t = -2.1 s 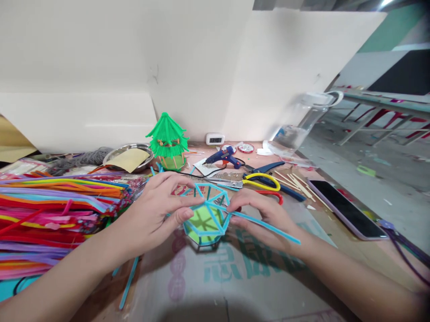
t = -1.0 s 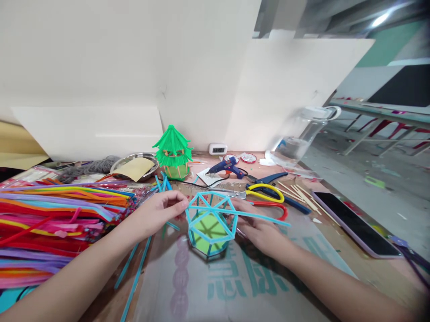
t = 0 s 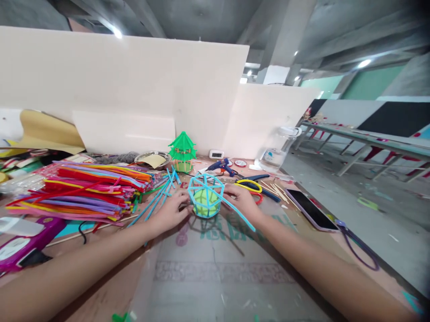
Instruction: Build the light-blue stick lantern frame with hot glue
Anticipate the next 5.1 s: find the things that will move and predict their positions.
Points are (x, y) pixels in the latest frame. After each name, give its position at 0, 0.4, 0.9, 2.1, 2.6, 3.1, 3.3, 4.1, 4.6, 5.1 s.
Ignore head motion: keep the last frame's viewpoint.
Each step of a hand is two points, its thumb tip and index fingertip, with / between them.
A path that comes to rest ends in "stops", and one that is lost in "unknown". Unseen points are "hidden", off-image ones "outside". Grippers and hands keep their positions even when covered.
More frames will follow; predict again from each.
light-blue stick lantern frame with green base: (206, 196) (208, 196) (209, 204) (209, 205) (209, 203) (209, 203) (210, 207) (210, 207) (209, 202) (207, 200)
left hand: (191, 207)/(194, 206) (192, 193)/(198, 194) (193, 194)/(201, 192) (192, 195)/(200, 193) (193, 196)/(201, 193) (193, 197)/(202, 191) (193, 197)/(202, 192) (194, 198)/(202, 194) (194, 196)/(201, 192) (193, 195)/(199, 190)
right hand: (220, 195)/(215, 196) (233, 179)/(229, 180) (211, 175)/(207, 176) (216, 178)/(219, 182) (217, 187)/(218, 192) (213, 187)/(219, 195) (215, 178)/(215, 182) (210, 183)/(209, 187) (216, 172)/(218, 178) (216, 196)/(215, 201)

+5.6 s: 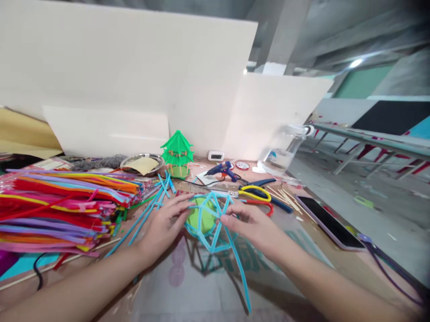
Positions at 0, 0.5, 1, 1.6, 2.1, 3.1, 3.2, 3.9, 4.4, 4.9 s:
light-blue stick lantern frame with green base: (209, 221) (207, 212) (208, 214) (209, 216) (209, 221) (209, 210) (209, 210) (211, 219) (208, 212) (208, 211)
right hand: (218, 215)/(221, 226) (243, 192)/(246, 201) (232, 203)/(233, 215) (225, 210)/(218, 212) (218, 216)/(222, 225) (306, 160)/(292, 183) (271, 175)/(269, 192) (224, 214)/(219, 215) (249, 195)/(243, 205) (259, 183)/(254, 187)

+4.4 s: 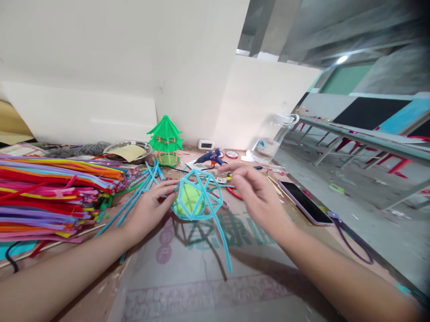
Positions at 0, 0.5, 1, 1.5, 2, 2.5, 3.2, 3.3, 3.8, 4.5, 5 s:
light-blue stick lantern frame with green base: (196, 197) (196, 196) (195, 195) (198, 204) (198, 205) (199, 202) (201, 213) (201, 214) (199, 202) (184, 182) (189, 186)
left hand: (178, 194)/(184, 189) (178, 193)/(184, 188) (179, 193)/(183, 190) (178, 196)/(187, 191) (178, 198)/(187, 192) (178, 196)/(187, 190) (179, 202)/(190, 194) (180, 202)/(191, 194) (179, 198)/(186, 194) (172, 186)/(175, 181) (174, 188)/(179, 182)
right hand: (234, 176)/(228, 185) (244, 165)/(240, 169) (240, 169)/(234, 173) (208, 206)/(204, 206) (207, 199)/(209, 210) (224, 184)/(220, 191) (214, 199)/(214, 198) (215, 197)/(215, 200) (240, 171)/(243, 178) (211, 196)/(212, 203) (197, 216)/(190, 203)

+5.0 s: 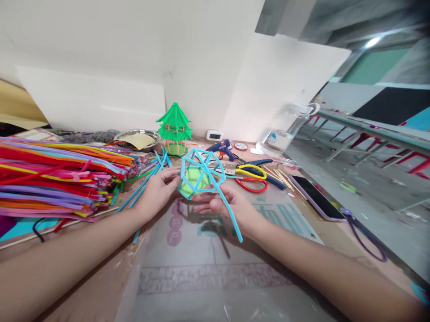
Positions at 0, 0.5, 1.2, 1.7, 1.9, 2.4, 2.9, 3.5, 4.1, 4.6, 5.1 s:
scissors with red and yellow handles: (243, 175) (243, 175) (243, 175) (243, 175) (243, 175) (243, 175) (239, 173) (240, 173) (254, 158) (251, 169) (250, 174)
left hand: (184, 177)/(188, 172) (183, 175)/(186, 170) (183, 175)/(185, 170) (182, 175)/(186, 171) (183, 174)/(186, 170) (188, 180)/(187, 174) (189, 181)/(188, 174) (187, 180)/(187, 173) (188, 179)/(187, 174) (188, 180)/(190, 176) (170, 171)/(173, 162)
right hand: (209, 203)/(201, 192) (212, 196)/(209, 195) (209, 196)/(197, 197) (219, 183)/(220, 196) (261, 147)/(259, 165) (248, 172)/(242, 171) (240, 178)/(237, 174) (248, 179)/(240, 168) (250, 168)/(249, 152) (248, 174)/(248, 164) (249, 170)/(247, 160)

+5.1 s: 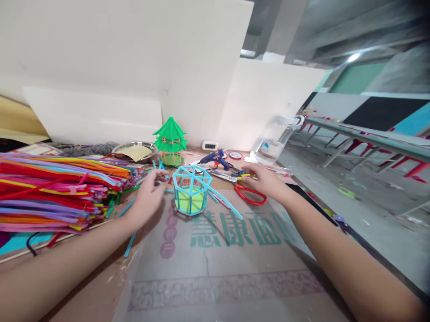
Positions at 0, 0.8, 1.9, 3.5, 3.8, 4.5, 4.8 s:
dark blue hot glue gun: (216, 158) (215, 157) (267, 147) hidden (244, 177) stops
left hand: (165, 182)/(169, 173) (194, 179)/(206, 177) (199, 184)/(203, 186) (198, 175)/(198, 178) stops
right hand: (242, 179)/(241, 169) (218, 163)/(219, 159) (253, 160)/(249, 159) unknown

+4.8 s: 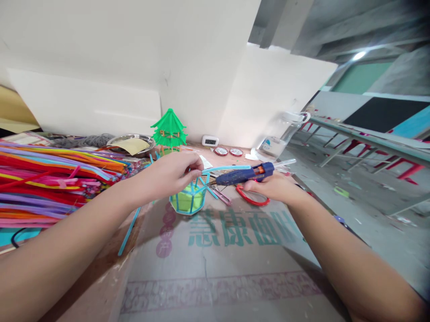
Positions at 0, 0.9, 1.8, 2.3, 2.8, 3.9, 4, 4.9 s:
dark blue hot glue gun: (245, 175) (244, 176) (255, 164) (223, 144) (216, 154) stops
left hand: (199, 172)/(198, 176) (199, 172)/(198, 176) (198, 171)/(198, 176) (192, 160)/(195, 165) (180, 208)/(177, 162) (185, 206)/(179, 168) (185, 205)/(179, 169) unknown
right hand: (237, 184)/(236, 181) (237, 184)/(238, 182) (249, 171)/(252, 178) (221, 149)/(222, 149) (220, 158)/(222, 154) (220, 194)/(223, 201) (220, 193)/(224, 201) (215, 203)/(223, 215)

